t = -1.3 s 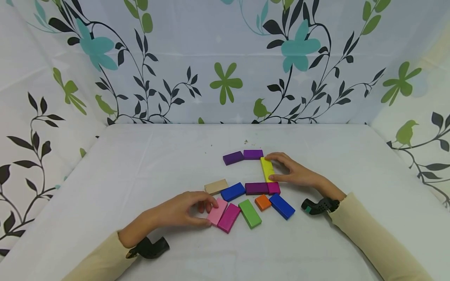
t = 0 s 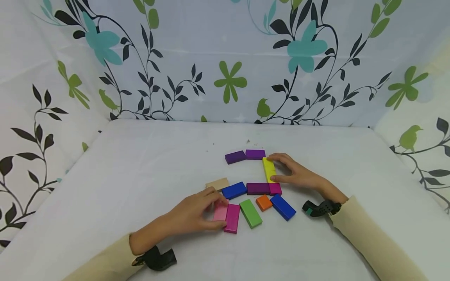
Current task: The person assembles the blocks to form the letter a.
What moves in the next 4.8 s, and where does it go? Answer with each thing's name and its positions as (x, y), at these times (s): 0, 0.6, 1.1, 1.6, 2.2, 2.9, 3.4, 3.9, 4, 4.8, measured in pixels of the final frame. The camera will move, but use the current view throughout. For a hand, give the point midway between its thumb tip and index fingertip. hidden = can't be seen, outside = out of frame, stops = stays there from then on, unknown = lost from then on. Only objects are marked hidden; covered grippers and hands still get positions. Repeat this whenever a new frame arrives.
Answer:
long magenta block: (232, 219) (234, 221) (235, 225) (237, 233) (240, 233) (239, 234) (238, 234) (238, 233) (239, 233) (243, 232)
left hand: (223, 215) (228, 218) (229, 224) (233, 233) (232, 237) (226, 233) (226, 233) (226, 234) (227, 233) (238, 215)

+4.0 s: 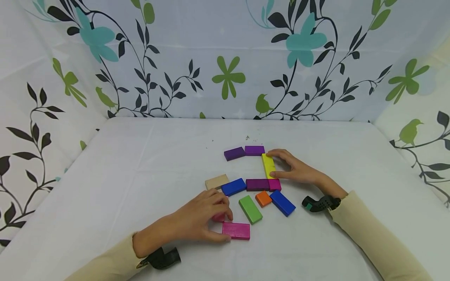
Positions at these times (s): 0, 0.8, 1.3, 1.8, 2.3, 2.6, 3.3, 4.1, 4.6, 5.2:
green block: (251, 209) (251, 209) (251, 210) (251, 210) (252, 212) (255, 210) (258, 215) (265, 230) (265, 233) (265, 235)
left hand: (227, 230) (237, 212) (245, 208) (246, 207) (247, 210) (249, 210) (252, 216) (259, 229) (259, 234) (257, 235)

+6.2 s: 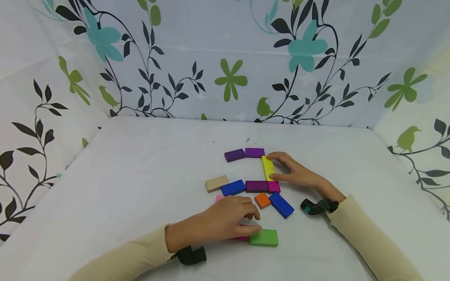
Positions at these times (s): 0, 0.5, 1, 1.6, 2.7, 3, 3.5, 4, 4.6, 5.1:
natural wood block: (217, 183) (217, 183) (217, 183) (217, 183) (217, 183) (217, 183) (216, 179) (219, 173) (225, 177) (234, 180)
left hand: (255, 225) (250, 211) (239, 196) (226, 184) (216, 184) (215, 184) (213, 179) (216, 174) (222, 178) (231, 182)

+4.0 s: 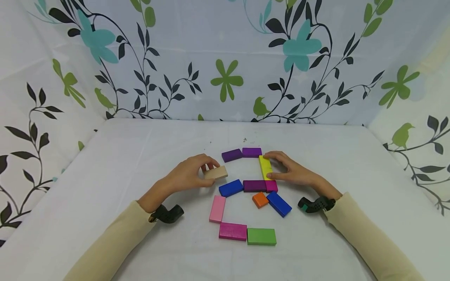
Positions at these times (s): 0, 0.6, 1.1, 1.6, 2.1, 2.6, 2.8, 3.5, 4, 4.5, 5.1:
natural wood block: (216, 173) (223, 177) (232, 180) (240, 183) (248, 187) (256, 194) (256, 198) (254, 208) stops
left hand: (213, 175) (220, 178) (229, 182) (237, 183) (244, 187) (252, 194) (253, 199) (251, 208) (249, 210) (253, 204) (256, 199)

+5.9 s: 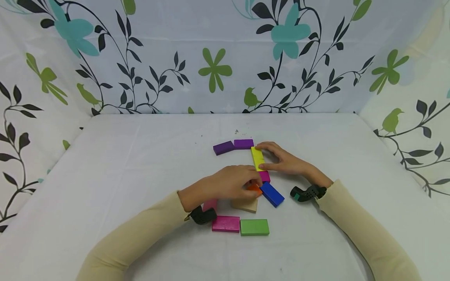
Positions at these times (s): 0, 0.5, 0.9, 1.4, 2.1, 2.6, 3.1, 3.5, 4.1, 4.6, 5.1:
small orange block: (255, 189) (255, 189) (255, 189) (255, 189) (255, 189) (255, 189) (254, 191) (254, 191) (258, 192) (265, 200) (269, 207)
left hand: (255, 191) (264, 191) (267, 190) (266, 190) (261, 189) (254, 190) (251, 191) (250, 192) (253, 191) (258, 200) (264, 207)

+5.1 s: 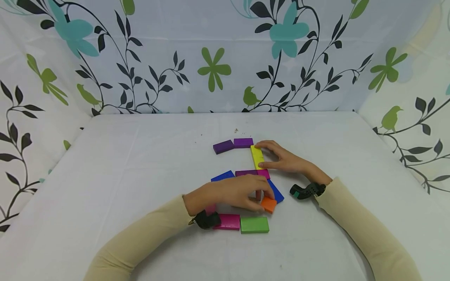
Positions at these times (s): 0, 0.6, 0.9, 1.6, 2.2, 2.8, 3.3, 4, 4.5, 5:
small orange block: (269, 205) (270, 211) (271, 211) (269, 212) (269, 212) (269, 212) (269, 212) (269, 212) (271, 212) (274, 214)
left hand: (264, 205) (266, 211) (267, 208) (268, 192) (266, 191) (265, 192) (271, 198) (267, 202) (265, 208) (267, 210)

